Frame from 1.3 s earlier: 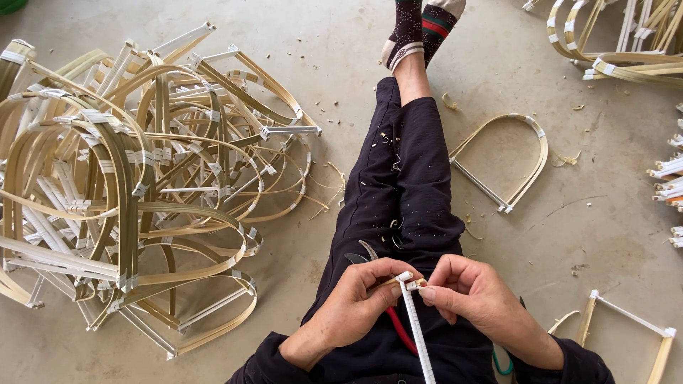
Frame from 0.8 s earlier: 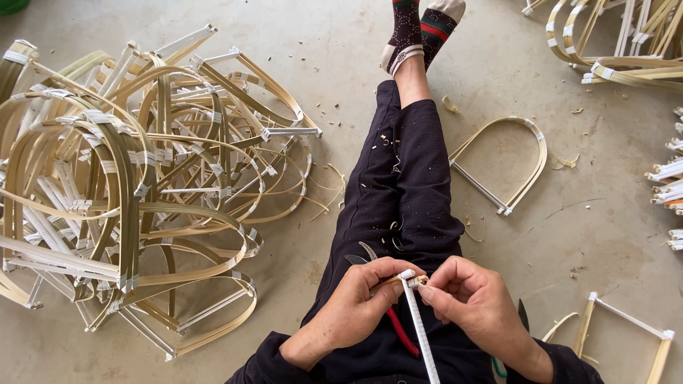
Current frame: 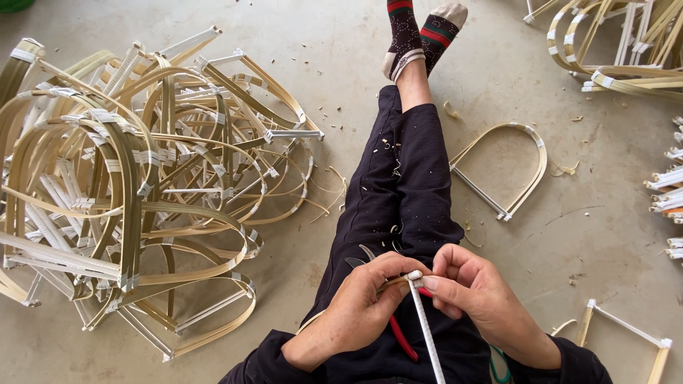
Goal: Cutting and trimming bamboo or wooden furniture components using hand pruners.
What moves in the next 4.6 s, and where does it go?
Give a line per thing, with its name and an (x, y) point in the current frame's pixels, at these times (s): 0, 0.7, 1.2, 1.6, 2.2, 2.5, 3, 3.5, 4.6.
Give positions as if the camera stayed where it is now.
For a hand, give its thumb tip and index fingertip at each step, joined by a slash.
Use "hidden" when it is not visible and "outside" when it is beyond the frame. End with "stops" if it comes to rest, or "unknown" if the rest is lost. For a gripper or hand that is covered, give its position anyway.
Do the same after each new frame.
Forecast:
left hand: (409, 283)/(427, 271) (413, 282)/(428, 271) (412, 285)/(432, 276) (411, 286)/(430, 277) (408, 289)/(429, 276) (409, 290)/(431, 278) (413, 291)/(430, 278) (411, 291)/(431, 280) (412, 298)/(430, 288)
right hand: (429, 280)/(437, 279) (432, 281)/(435, 275) (434, 284)/(438, 281) (438, 288)/(438, 288) (436, 286)/(438, 285) (434, 288)/(436, 281) (435, 290)/(435, 280) (439, 295)/(440, 276) (431, 298)/(434, 289)

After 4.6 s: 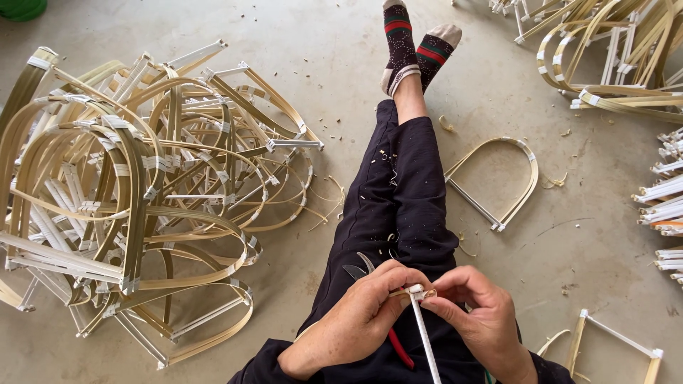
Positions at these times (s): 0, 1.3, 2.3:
bent bamboo frame with white crossbar: (422, 324) (423, 324) (406, 232)
left hand: (411, 299)/(428, 289) (414, 305)/(429, 289) (386, 283)/(394, 247)
right hand: (430, 302)/(432, 293) (434, 300)/(435, 298) (389, 265)/(413, 239)

